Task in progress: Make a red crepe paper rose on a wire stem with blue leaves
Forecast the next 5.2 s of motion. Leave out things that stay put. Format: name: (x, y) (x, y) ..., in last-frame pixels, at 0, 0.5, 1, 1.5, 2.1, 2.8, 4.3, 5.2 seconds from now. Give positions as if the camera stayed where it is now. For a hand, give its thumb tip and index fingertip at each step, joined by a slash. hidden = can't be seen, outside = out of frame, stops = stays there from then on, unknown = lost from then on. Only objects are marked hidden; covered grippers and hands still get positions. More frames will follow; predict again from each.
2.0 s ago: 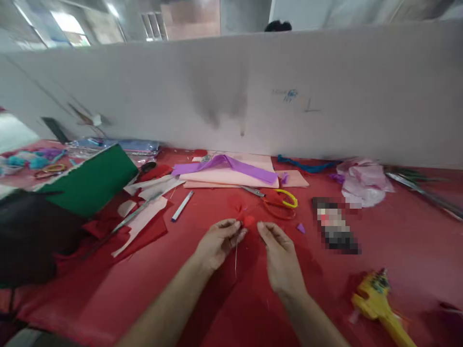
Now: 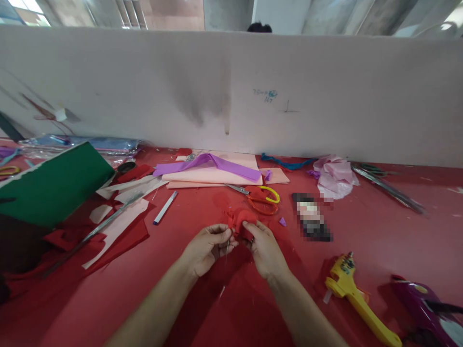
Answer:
left hand: (232, 232)/(228, 232) (231, 235)/(224, 234) (232, 230)/(229, 232) (233, 231)/(229, 235) (233, 233)/(226, 236) (229, 231)/(221, 232) (228, 227)/(225, 221) (232, 228)/(230, 225)

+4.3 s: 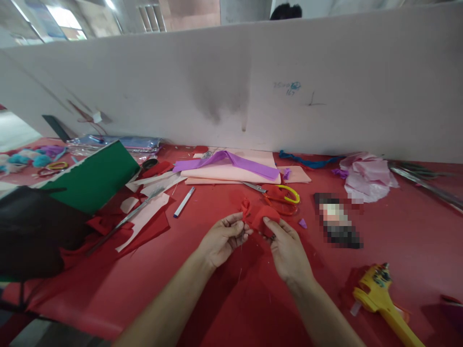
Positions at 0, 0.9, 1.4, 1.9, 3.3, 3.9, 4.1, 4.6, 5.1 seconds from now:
red paper rosebud on wire stem: (244, 223) (248, 224) (242, 221) (236, 226) (237, 242) stops
red crepe paper petal: (263, 221) (265, 220) (261, 217) (256, 230) (251, 252) (250, 252) stops
yellow hot glue gun: (379, 297) (379, 297) (379, 297) (379, 297) (402, 311) (331, 296) (310, 300) (285, 291) (280, 293)
left hand: (245, 225)/(242, 218) (249, 226)/(247, 223) (246, 222)/(242, 219) (255, 233)/(250, 230) (251, 247)/(244, 250) (245, 250)/(243, 250) (248, 250)/(243, 250) (246, 250)/(242, 250) (245, 254)/(242, 254)
right hand: (265, 218)/(265, 217) (262, 222)/(260, 215) (265, 217)/(261, 217) (255, 230)/(251, 230) (397, 318)/(388, 313) (312, 305)/(316, 327) (295, 309)/(308, 345) (271, 300)/(286, 344) (265, 301)/(280, 345)

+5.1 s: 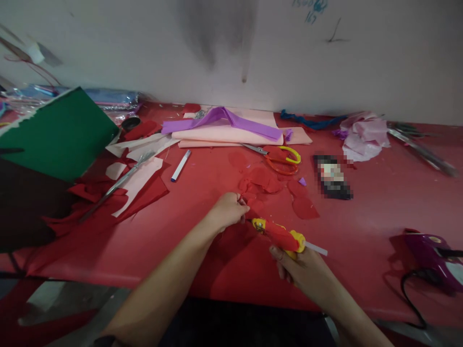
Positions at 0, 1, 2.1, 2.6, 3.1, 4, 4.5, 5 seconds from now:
red paper rosebud on wire stem: (239, 200) (242, 202) (242, 201) (242, 200) (241, 201) (242, 196) (247, 197) (258, 190)
red crepe paper petal: (252, 209) (253, 208) (254, 207) (255, 206) (257, 208) (259, 205) (267, 209) (278, 202)
yellow hot glue gun: (284, 237) (292, 237) (294, 234) (298, 231) (309, 230) (357, 235) (364, 228) (364, 228)
left hand: (249, 210)/(247, 210) (246, 214)/(243, 218) (248, 214)/(244, 220) (248, 213)/(243, 219) (249, 213)/(244, 219) (254, 207)/(249, 203) (264, 214)/(254, 211) (275, 210)/(263, 206)
right hand: (271, 244)/(284, 274) (278, 243)/(289, 271) (278, 240)/(289, 260) (281, 237)/(291, 256) (293, 236)/(301, 258) (359, 241)/(357, 240) (313, 202)/(301, 193) (278, 189)/(277, 196)

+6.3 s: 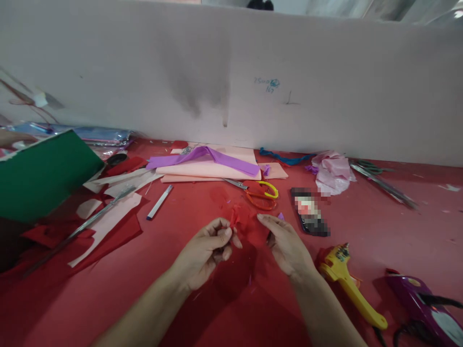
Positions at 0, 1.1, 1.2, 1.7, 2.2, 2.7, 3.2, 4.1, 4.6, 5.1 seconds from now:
red paper rosebud on wire stem: (232, 225) (238, 229) (238, 229) (239, 228) (240, 227) (239, 227) (239, 226) (237, 229) (239, 231) (241, 231)
left hand: (233, 229)/(230, 232) (237, 235)/(234, 231) (237, 235)/(234, 231) (237, 235)/(234, 232) (238, 234)/(234, 231) (239, 235)/(235, 231) (239, 233)/(234, 229) (238, 233)/(233, 228) (240, 235)/(236, 230) (239, 235)/(239, 234)
right hand: (259, 215)/(258, 219) (257, 216)/(256, 218) (257, 216)/(257, 218) (258, 216)/(257, 220) (257, 217)/(257, 219) (259, 218)/(256, 221) (258, 221)/(257, 220) (246, 230)/(252, 215) (249, 230)/(255, 214) (247, 227)/(255, 213)

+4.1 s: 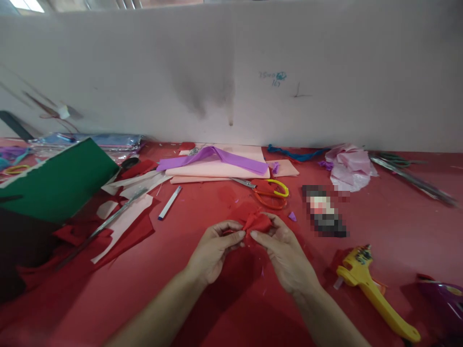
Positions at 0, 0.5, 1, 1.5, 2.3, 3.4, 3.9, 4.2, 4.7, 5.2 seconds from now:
left hand: (246, 233)/(241, 228) (248, 235)/(244, 231) (247, 236)/(247, 234) (247, 233)/(244, 236) (236, 227)/(231, 229) (237, 225)/(232, 232) (250, 239)/(246, 237) stops

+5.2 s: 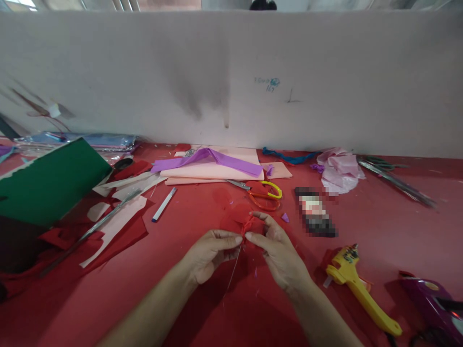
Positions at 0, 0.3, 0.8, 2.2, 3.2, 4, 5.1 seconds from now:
red paper rosebud on wire stem: (244, 236) (244, 234) (239, 230) (238, 229) (236, 231) stops
red crepe paper petal: (254, 228) (254, 228) (248, 225) (244, 226) (243, 225) (244, 228) (243, 230)
left hand: (242, 239)/(242, 240) (244, 240)/(242, 238) (239, 232)/(237, 233) (239, 235)/(237, 233) (239, 238)/(232, 235) stops
right hand: (247, 232)/(253, 214) (247, 232)/(252, 214) (250, 228)/(255, 212) (249, 231)/(254, 215) (245, 234)/(250, 217) (247, 237)/(251, 218) (273, 217)/(272, 237)

